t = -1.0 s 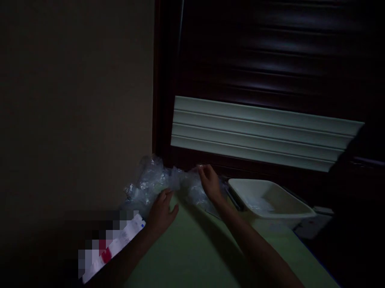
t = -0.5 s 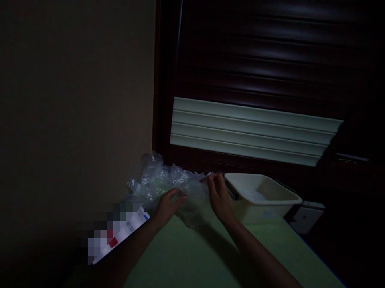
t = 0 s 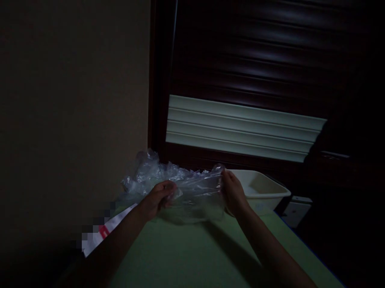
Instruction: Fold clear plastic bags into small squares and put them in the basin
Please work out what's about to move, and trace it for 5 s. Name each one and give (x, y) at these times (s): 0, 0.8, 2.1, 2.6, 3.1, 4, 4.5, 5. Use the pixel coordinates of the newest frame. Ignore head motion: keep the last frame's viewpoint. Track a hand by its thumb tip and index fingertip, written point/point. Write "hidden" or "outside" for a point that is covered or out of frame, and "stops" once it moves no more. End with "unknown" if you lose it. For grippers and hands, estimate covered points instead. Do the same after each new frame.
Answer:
clear plastic bag: (196, 196) (198, 221) (205, 221) (210, 215) (199, 237) (207, 250) (203, 237) (210, 248)
right hand: (222, 170)/(219, 176) (212, 214)/(212, 196) (220, 202)/(223, 206) (232, 201)/(230, 195) (216, 213)/(218, 195) (217, 235)/(216, 215) (204, 253)/(195, 240) unknown

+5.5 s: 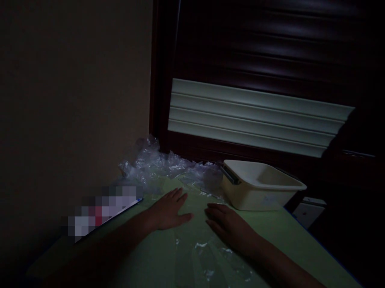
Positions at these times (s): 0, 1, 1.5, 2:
clear plastic bag: (202, 240) (205, 223) stops
left hand: (192, 217)/(186, 196) (181, 251)/(195, 253) (192, 245)/(196, 247) (194, 244)/(192, 249)
right hand: (210, 222)/(204, 213) (207, 256)/(201, 262) unknown

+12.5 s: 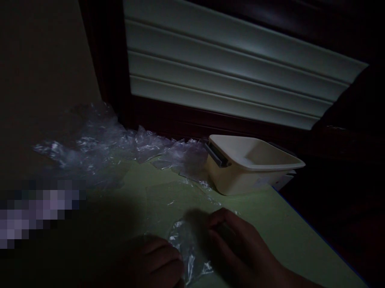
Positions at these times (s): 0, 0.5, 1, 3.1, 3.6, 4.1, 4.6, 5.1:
clear plastic bag: (188, 227) (188, 220) (180, 222) (177, 218) (179, 217) stops
right hand: (212, 236)/(207, 239) (191, 262)/(187, 258) (211, 241)/(198, 236) (210, 246)/(200, 248) (206, 255)/(195, 258) (230, 246)/(212, 235) (223, 235)/(211, 240) (220, 235)/(213, 238)

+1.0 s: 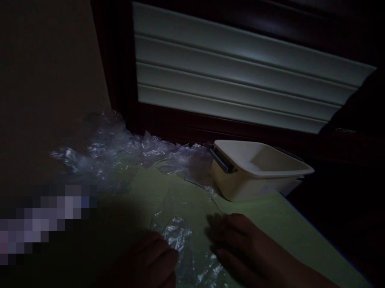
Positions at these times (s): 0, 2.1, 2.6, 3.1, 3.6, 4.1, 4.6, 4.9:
clear plastic bag: (188, 228) (185, 223) (187, 223) (187, 223) (188, 225) (189, 224) (188, 223) (183, 219)
right hand: (219, 249)/(206, 243) (219, 254)/(208, 256) (215, 263)/(203, 266) (240, 255)/(221, 242) (231, 242)/(219, 247) (229, 242)/(222, 245) (222, 232)/(219, 236) (215, 229)/(209, 231)

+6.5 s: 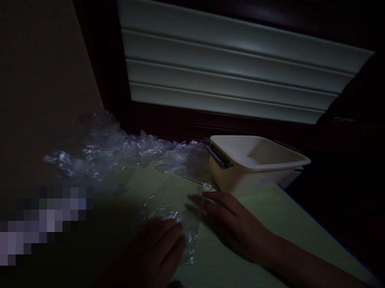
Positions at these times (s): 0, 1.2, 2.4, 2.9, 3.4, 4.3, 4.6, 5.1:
clear plastic bag: (174, 213) (178, 221) (181, 233) (185, 233) (185, 237) (190, 254) (190, 253) (191, 246)
left hand: (181, 275)/(188, 243) (182, 269)/(193, 261) (145, 223)/(161, 218) (156, 249)/(161, 261) (142, 223)/(163, 223) (155, 247)/(165, 255) (155, 214)/(168, 212) (158, 211)/(165, 195)
right hand: (211, 220)/(198, 206) (222, 244)/(203, 237) (239, 225)/(220, 221) (230, 229)/(212, 227) (222, 246)/(203, 243) (229, 242)/(204, 239) (214, 207)/(204, 204) (208, 200)/(207, 204)

